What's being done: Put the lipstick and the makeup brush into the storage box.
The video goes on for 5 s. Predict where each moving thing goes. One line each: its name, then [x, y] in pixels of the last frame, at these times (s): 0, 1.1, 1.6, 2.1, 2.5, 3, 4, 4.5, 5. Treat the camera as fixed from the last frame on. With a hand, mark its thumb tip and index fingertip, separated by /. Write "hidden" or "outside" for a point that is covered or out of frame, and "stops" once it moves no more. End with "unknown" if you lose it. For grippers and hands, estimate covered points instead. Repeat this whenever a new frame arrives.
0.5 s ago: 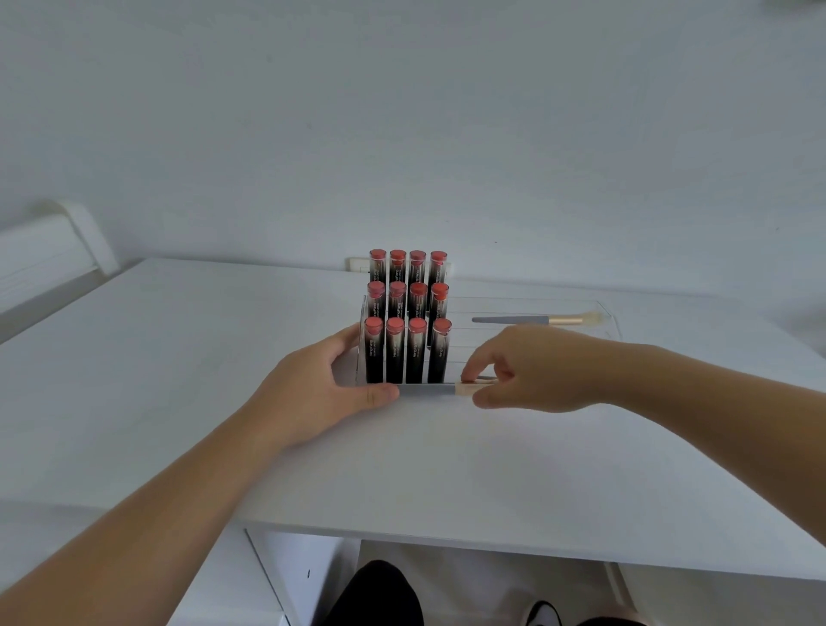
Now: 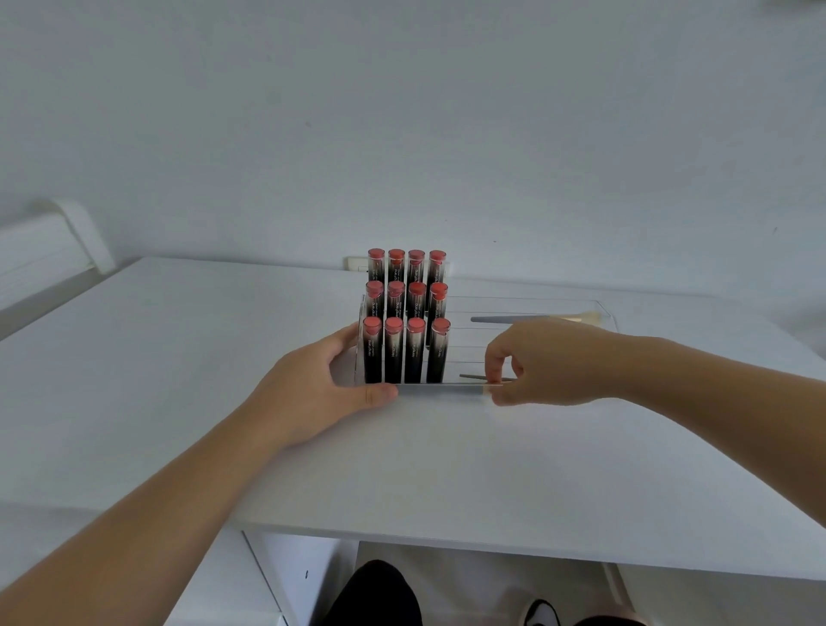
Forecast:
thick gray-handled makeup brush: [472, 388] [486, 390] [486, 390] [486, 390] [488, 391] [519, 380] [534, 349] stops
thin gray-handled makeup brush: [510, 379] [546, 384] [543, 381] [536, 384] stops
right hand: [485, 391]/[496, 385] [573, 386]/[575, 381] [572, 382]/[581, 388] [556, 372]/[557, 381] [543, 380]/[554, 390] [558, 355]/[577, 371] [590, 326]/[580, 333] [608, 320]/[572, 334] [593, 365]/[560, 368]

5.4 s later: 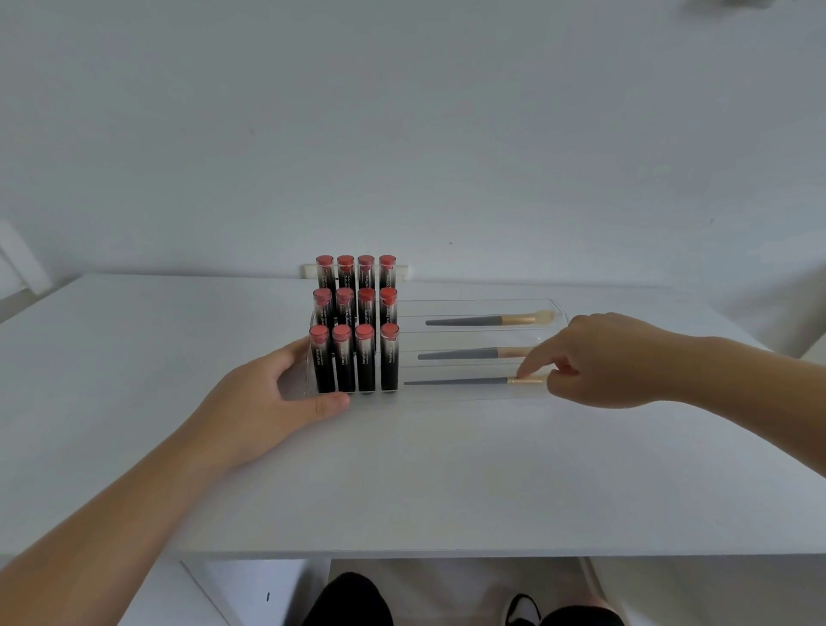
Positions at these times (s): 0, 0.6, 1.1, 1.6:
left hand: [343, 400]/[323, 324] [348, 399]/[324, 323] [340, 402]/[327, 331] [331, 375]/[335, 324]
right hand: [546, 366]/[507, 373] [544, 370]/[506, 378] [585, 342]/[571, 332] [570, 346]/[557, 346]

